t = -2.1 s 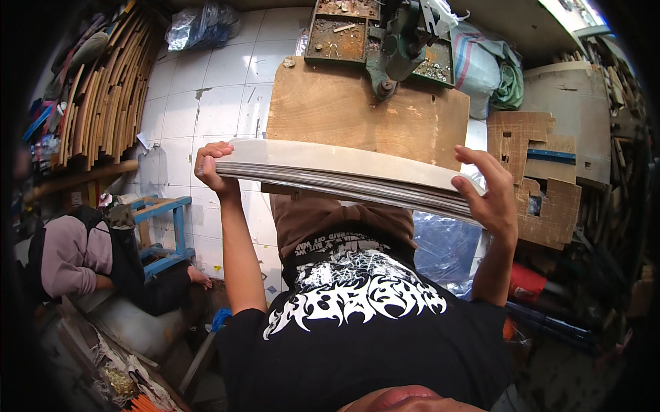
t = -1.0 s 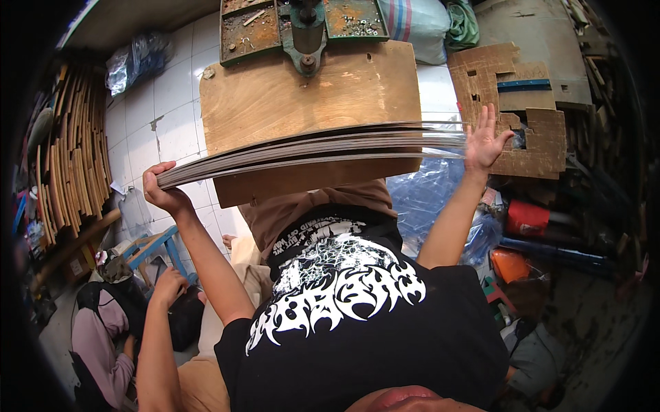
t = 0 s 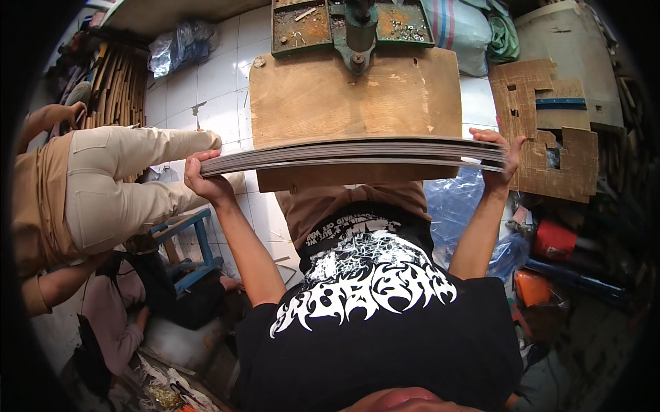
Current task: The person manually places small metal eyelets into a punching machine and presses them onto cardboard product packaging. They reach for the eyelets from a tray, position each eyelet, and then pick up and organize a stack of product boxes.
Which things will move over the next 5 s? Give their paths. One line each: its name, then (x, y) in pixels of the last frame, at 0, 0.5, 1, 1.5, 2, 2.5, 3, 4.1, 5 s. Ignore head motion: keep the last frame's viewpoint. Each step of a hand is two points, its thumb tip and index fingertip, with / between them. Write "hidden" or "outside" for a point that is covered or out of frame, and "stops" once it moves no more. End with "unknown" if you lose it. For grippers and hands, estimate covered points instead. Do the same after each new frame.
stack of printed cardboard packaging sheets: (356, 150) (359, 210) (353, 195) (354, 141) (356, 142) (350, 146) (351, 153) (346, 149) (346, 147)
left hand: (191, 163)/(205, 155) (193, 214)/(210, 207) (193, 201)/(210, 193) (205, 156)/(220, 151) (206, 154)/(225, 153) (206, 156)/(226, 155) (208, 167)/(223, 160) (209, 166)/(223, 158) (211, 164)/(222, 155)
right hand: (525, 140)/(483, 137) (556, 190)/(525, 197) (556, 175)/(528, 183) (535, 127)/(508, 134) (531, 135)/(505, 133) (443, 137)/(445, 115) (382, 152)/(380, 137) (381, 132)/(386, 132) (381, 124)/(388, 123)

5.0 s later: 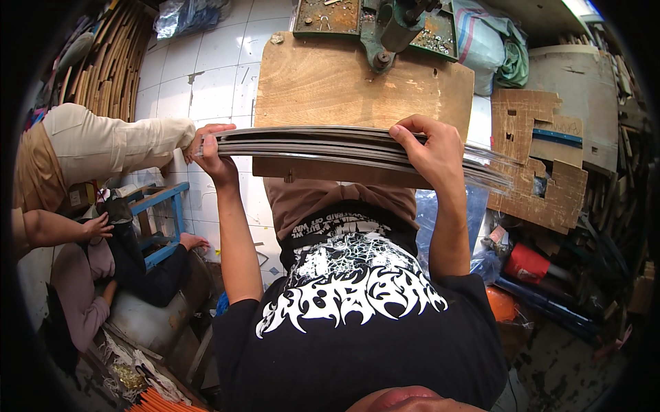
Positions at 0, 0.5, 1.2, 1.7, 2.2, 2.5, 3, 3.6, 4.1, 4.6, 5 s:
stack of printed cardboard packaging sheets: (356, 144) (357, 148) (357, 154) (357, 148) (356, 147) (356, 146) (357, 145) (359, 145) (370, 146) (365, 156) (372, 157)
right hand: (397, 129)/(401, 129) (395, 139)/(397, 134) (395, 157)/(399, 152) (392, 157)/(399, 147) (391, 149)/(402, 136) (392, 142)/(403, 134) (393, 142)/(401, 137) (399, 148)/(407, 138) (529, 172)/(541, 165) (525, 168)/(513, 154) (528, 178)/(513, 161)

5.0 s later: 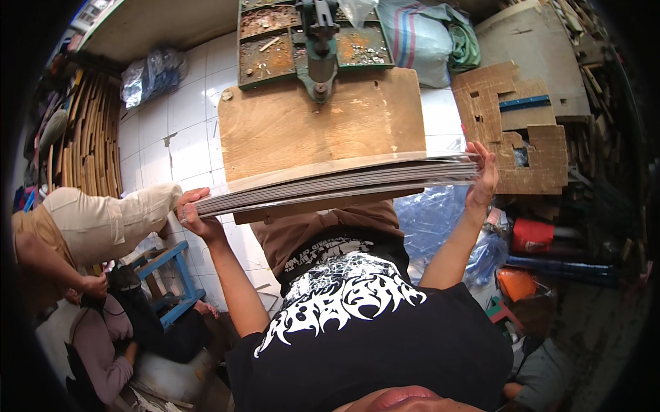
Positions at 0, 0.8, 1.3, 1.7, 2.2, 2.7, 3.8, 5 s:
stack of printed cardboard packaging sheets: (332, 182) (336, 174) (336, 172) (331, 174) (321, 176) (319, 177) (312, 174) (323, 166)
left hand: (187, 205)/(196, 196) (181, 197)/(193, 188) (180, 194)/(194, 187) (182, 195)/(196, 188) (185, 193)/(198, 188) (187, 193)/(199, 188) (187, 189)/(201, 183) (181, 160)/(196, 174)
right hand: (494, 155)/(477, 143) (487, 167)/(478, 163) (483, 168)/(477, 166) (480, 168)/(475, 167) (481, 168)/(476, 165) (490, 165)/(487, 167) (491, 165)/(492, 157) (491, 118)/(463, 135)

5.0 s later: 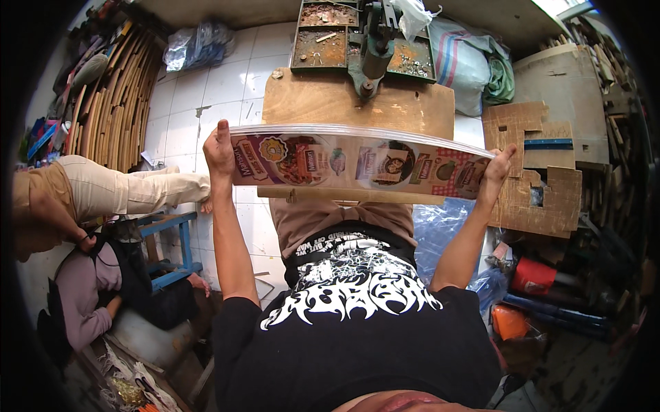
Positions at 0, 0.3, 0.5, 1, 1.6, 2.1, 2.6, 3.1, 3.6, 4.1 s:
left hand: (221, 121)/(231, 140) (240, 103)/(239, 128) (242, 107)/(242, 130) (247, 111)/(249, 131) (245, 111)/(248, 133) (242, 112)/(244, 133) stops
right hand: (516, 146)/(487, 158) (482, 123)/(470, 143) (472, 123)/(464, 141) (474, 128)/(467, 147) (474, 129)/(467, 146) (470, 128)/(463, 144) (472, 130)/(475, 132) (436, 96)/(439, 94) (412, 61)/(415, 60) (412, 59)/(412, 58)

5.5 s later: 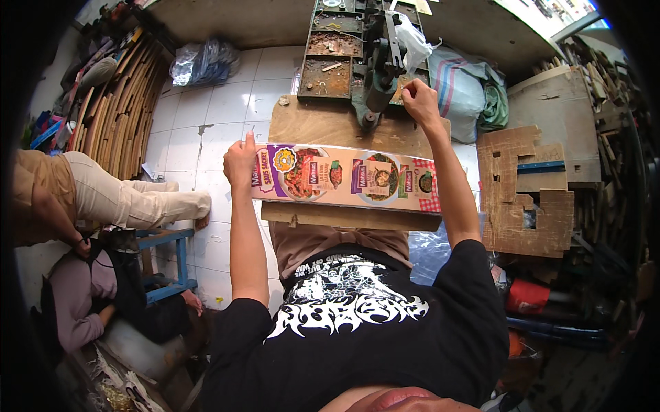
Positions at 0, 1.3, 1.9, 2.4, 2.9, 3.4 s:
small metal eyelet: (403, 87) (396, 98) (373, 115) (372, 114) (372, 116) (369, 117)
left hand: (251, 132)/(249, 151) (251, 132)/(248, 151) (251, 132)/(248, 152) (251, 131)/(249, 152) (251, 132)/(249, 152) (236, 140)/(231, 138)
right hand: (408, 89)/(409, 89) (397, 105)/(399, 95) (374, 118)/(379, 104) (373, 119)/(378, 104) (375, 119)/(379, 105) (455, 162)/(460, 156)

